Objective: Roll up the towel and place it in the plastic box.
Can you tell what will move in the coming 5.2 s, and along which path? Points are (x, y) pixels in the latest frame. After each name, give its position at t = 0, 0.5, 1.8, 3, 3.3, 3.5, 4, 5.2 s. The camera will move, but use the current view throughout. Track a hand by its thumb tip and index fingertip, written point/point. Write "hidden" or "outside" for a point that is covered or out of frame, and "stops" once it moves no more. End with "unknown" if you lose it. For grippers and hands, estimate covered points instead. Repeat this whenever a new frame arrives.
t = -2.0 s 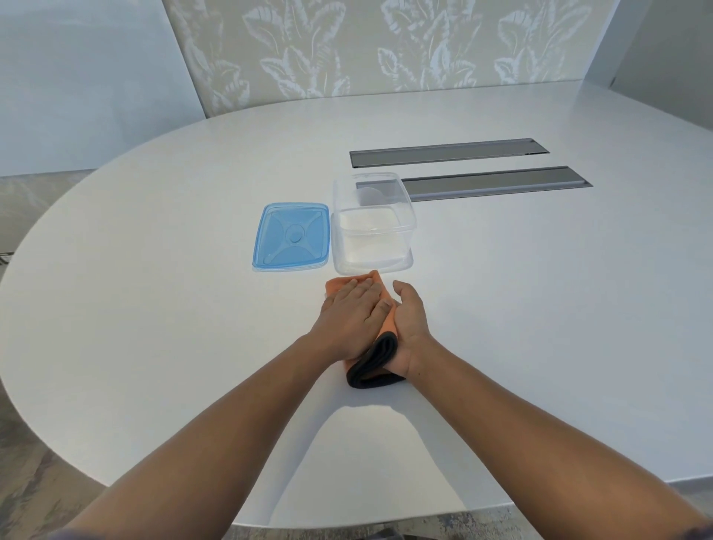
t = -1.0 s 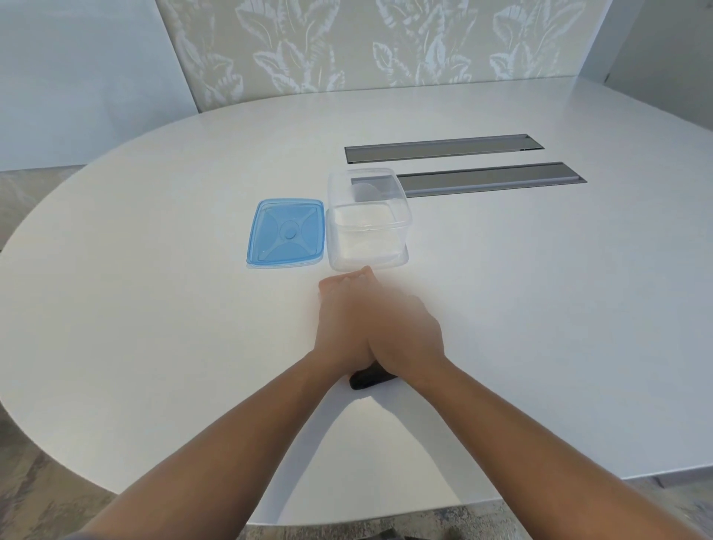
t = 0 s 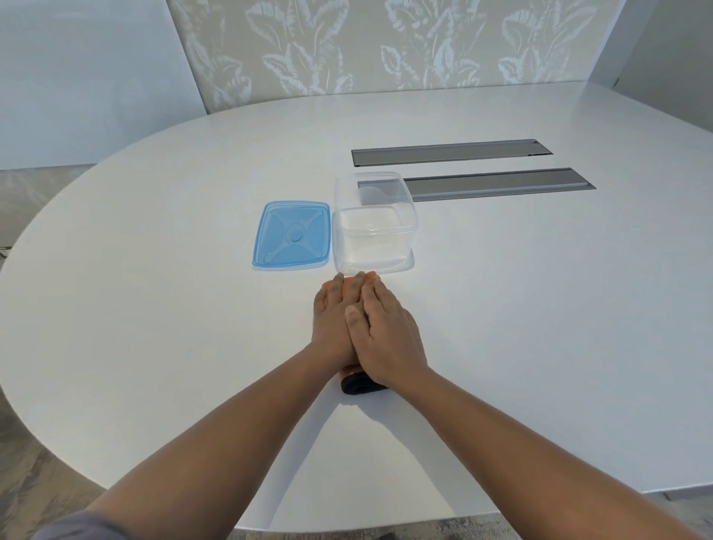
orange towel with black trim: (359, 333) (363, 331) (367, 236) (376, 164) (377, 175) (378, 181) (375, 184) (371, 176)
left hand: (380, 316)/(369, 270) (357, 296)/(349, 271) (357, 230)/(353, 226) (358, 180)/(359, 163) (363, 194)/(372, 185) (371, 206)/(370, 197) (395, 232)/(391, 206) (328, 180)/(334, 175)
right hand: (355, 308)/(365, 282) (350, 317)/(367, 284) (381, 232)/(383, 235) (386, 179)/(388, 154) (387, 194)/(382, 176) (387, 206)/(381, 194) (392, 206)/(388, 193) (401, 212)/(401, 195)

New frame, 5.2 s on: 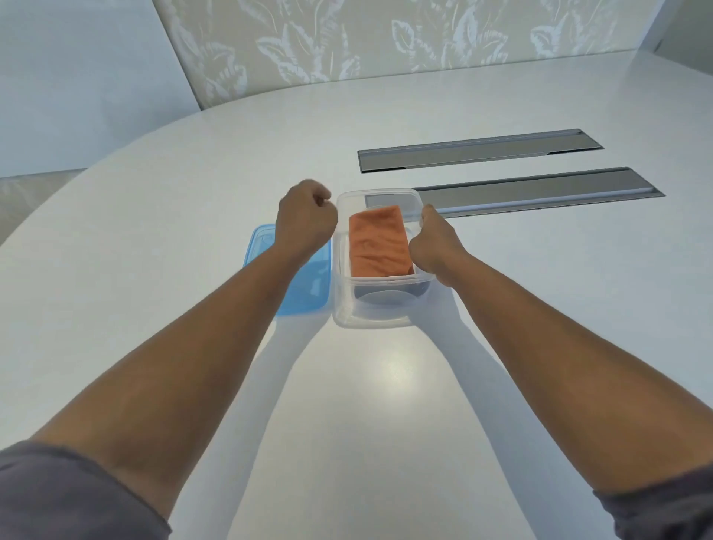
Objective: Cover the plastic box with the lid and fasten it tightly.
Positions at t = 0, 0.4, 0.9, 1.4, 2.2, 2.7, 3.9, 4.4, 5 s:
blue plastic lid: (293, 274) (281, 265) (280, 265) (296, 228) (346, 190) (371, 223) (371, 246) stops
left hand: (324, 208)/(331, 200) (338, 272)/(321, 259) (337, 269)/(314, 250) (311, 237)/(302, 206) (318, 173)/(317, 152) (336, 213)/(336, 199) (338, 223)/(331, 212) (332, 225)/(329, 211) (368, 233)/(352, 209)
right hand: (417, 244)/(418, 218) (417, 244)/(418, 220) (408, 243)/(413, 221) (400, 239)/(412, 222) (406, 202)/(404, 214) (406, 191)/(399, 201) (409, 224)/(411, 212) (401, 226)/(408, 208) (382, 232)/(397, 208)

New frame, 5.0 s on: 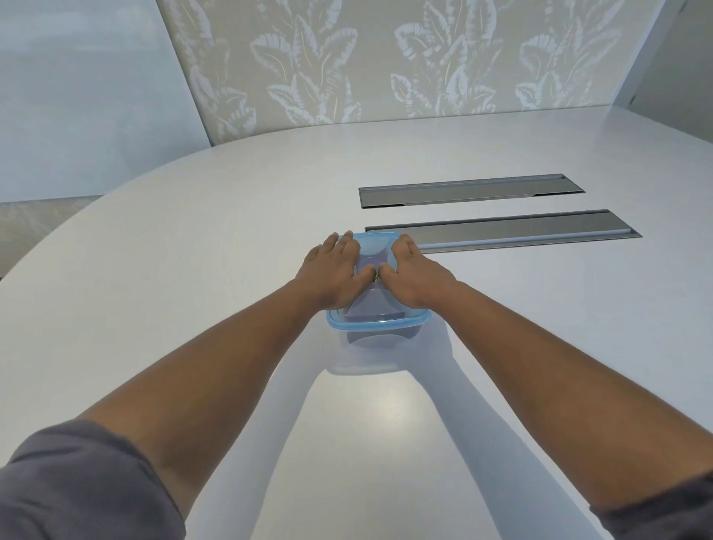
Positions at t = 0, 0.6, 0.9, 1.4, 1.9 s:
blue plastic lid: (375, 279) (374, 279) (374, 280) (372, 279) (359, 282)
clear plastic box: (377, 308) (377, 308) (377, 308) (371, 315) (354, 328)
left hand: (370, 265)/(354, 242) (361, 261)/(357, 246) (365, 261)/(348, 240) (330, 268)/(343, 273) (322, 281)/(337, 281)
right hand: (382, 265)/(397, 242) (373, 262)/(393, 235) (385, 257)/(400, 241) (413, 276)/(403, 278) (401, 283)/(389, 283)

